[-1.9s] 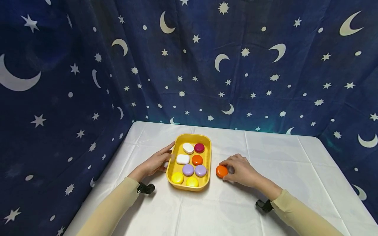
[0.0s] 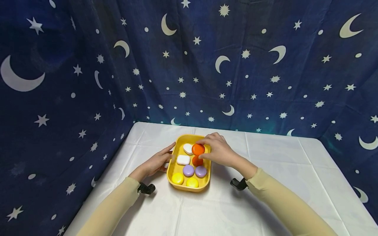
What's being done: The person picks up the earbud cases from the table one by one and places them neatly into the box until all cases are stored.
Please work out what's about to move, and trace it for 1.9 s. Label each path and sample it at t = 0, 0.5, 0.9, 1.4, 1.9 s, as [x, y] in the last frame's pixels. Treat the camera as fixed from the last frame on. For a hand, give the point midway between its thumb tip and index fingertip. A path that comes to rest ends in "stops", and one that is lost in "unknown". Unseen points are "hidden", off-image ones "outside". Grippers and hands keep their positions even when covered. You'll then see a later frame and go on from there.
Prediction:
round orange earbud case: [198, 149] [188, 154] [182, 161] [180, 162] [179, 168]
right hand: [198, 152] [188, 156] [183, 163] [180, 164] [187, 159]

